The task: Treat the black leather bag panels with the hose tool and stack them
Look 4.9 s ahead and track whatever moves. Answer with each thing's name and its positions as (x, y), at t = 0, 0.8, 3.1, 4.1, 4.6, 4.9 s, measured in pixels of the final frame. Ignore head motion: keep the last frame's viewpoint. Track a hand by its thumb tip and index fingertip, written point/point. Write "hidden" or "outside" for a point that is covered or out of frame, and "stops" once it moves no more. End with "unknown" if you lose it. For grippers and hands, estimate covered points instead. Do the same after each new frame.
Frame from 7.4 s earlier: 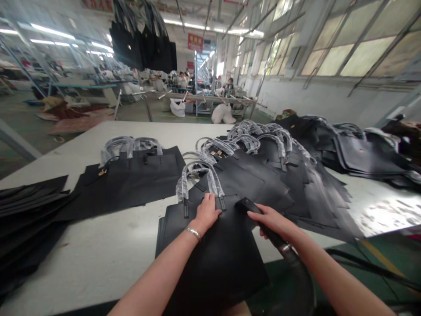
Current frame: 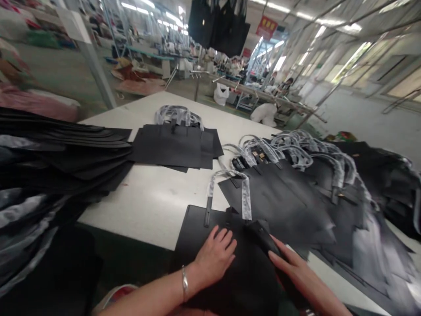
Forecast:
black hose tool with nozzle: (273, 250) (294, 253) (277, 238) (289, 234) (268, 254) (249, 240)
left hand: (237, 257)/(239, 243) (248, 248)/(249, 233) (245, 244)/(250, 207) (245, 237)/(253, 232) (228, 259)/(232, 250) (225, 259)/(230, 249)
right hand: (270, 248)/(266, 235) (286, 240)/(285, 232) (273, 225)/(273, 213) (283, 228)/(282, 215) (266, 254)/(260, 238) (242, 235)/(238, 223)

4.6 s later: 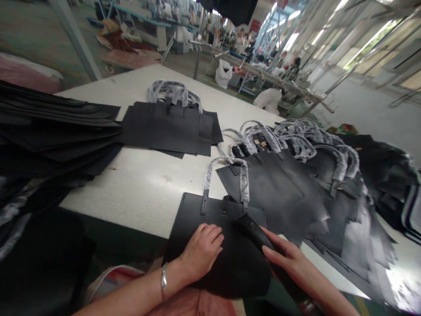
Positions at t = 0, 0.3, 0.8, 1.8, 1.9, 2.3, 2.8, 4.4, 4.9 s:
black hose tool with nozzle: (263, 244) (244, 230) (220, 219) (207, 224) (207, 223) (211, 224) (211, 226) (256, 216) (300, 251)
black leather bag panel with wrapped handle: (218, 246) (219, 246) (215, 248) (205, 246) (205, 244) (207, 243) (209, 246) (214, 243) (166, 256)
left hand: (221, 247)/(226, 239) (219, 248)/(224, 238) (219, 248)/(221, 238) (182, 198)/(183, 197) (183, 198)/(182, 198) (179, 182)/(179, 186) (184, 196)/(182, 197) (199, 201)/(195, 205) (234, 164)/(222, 167)
right hand: (261, 245)/(255, 228) (238, 226)/(234, 212) (209, 214)/(205, 202) (205, 226)/(203, 207) (204, 226)/(202, 207) (206, 226)/(204, 207) (206, 226)/(203, 208) (254, 221)/(255, 203) (301, 244)/(299, 227)

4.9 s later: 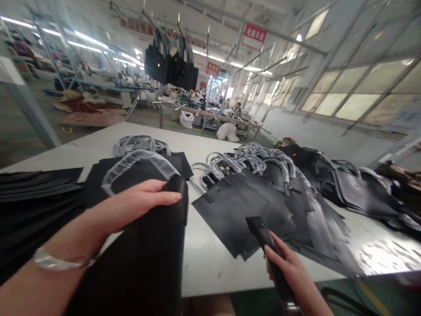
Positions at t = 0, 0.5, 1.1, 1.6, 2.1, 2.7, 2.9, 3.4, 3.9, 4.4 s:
black hose tool with nozzle: (270, 253) (250, 263) (234, 241) (223, 253) (219, 247) (218, 264) (207, 270) (220, 231) (222, 253) (221, 252)
black leather bag panel with wrapped handle: (138, 259) (210, 295) (207, 291) (204, 292) (201, 292) (202, 294) (203, 293) (203, 290) stops
left hand: (186, 198)/(183, 201) (200, 279)/(204, 269) (194, 261)/(194, 243) (193, 258)/(189, 241) (189, 252)/(189, 242) (168, 217)/(171, 213) (167, 253)/(172, 250) (170, 249)/(168, 236) (177, 232)/(179, 237) (194, 244)/(198, 251)
right hand: (265, 244)/(267, 232) (243, 260)/(241, 243) (227, 234)/(230, 222) (214, 251)/(211, 242) (210, 242)/(210, 231) (215, 267)/(212, 249) (203, 272)/(198, 255) (212, 231)/(214, 217) (219, 258)/(218, 239) (218, 253)/(216, 238)

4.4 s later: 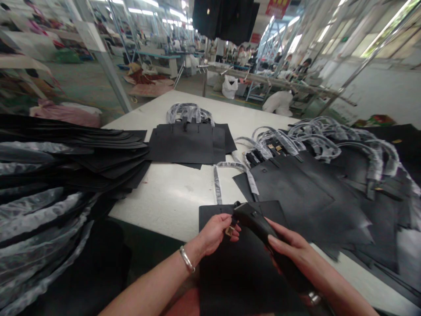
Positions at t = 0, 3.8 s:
black hose tool with nozzle: (268, 235) outside
black leather bag panel with wrapped handle: (249, 262) (208, 146)
bunch of black leather bag panels: (296, 200) (283, 225)
left hand: (237, 216)/(239, 223) (301, 233)/(312, 218)
right hand: (269, 237)/(260, 219) outside

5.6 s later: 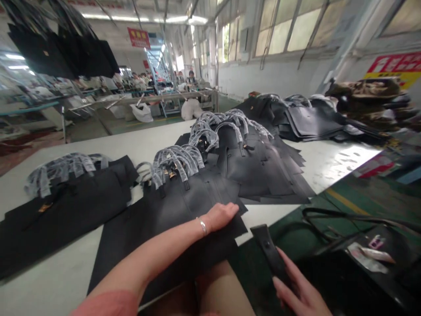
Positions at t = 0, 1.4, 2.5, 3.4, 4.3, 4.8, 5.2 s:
black hose tool with nozzle: hidden (219, 196) (211, 187) (218, 180) (222, 179) (223, 189) (222, 192)
bunch of black leather bag panels: (164, 241) (157, 247) (151, 238) stops
left hand: (231, 212)/(233, 213) (209, 236)/(208, 218) (205, 231)/(205, 212) (205, 231)/(205, 208) stops

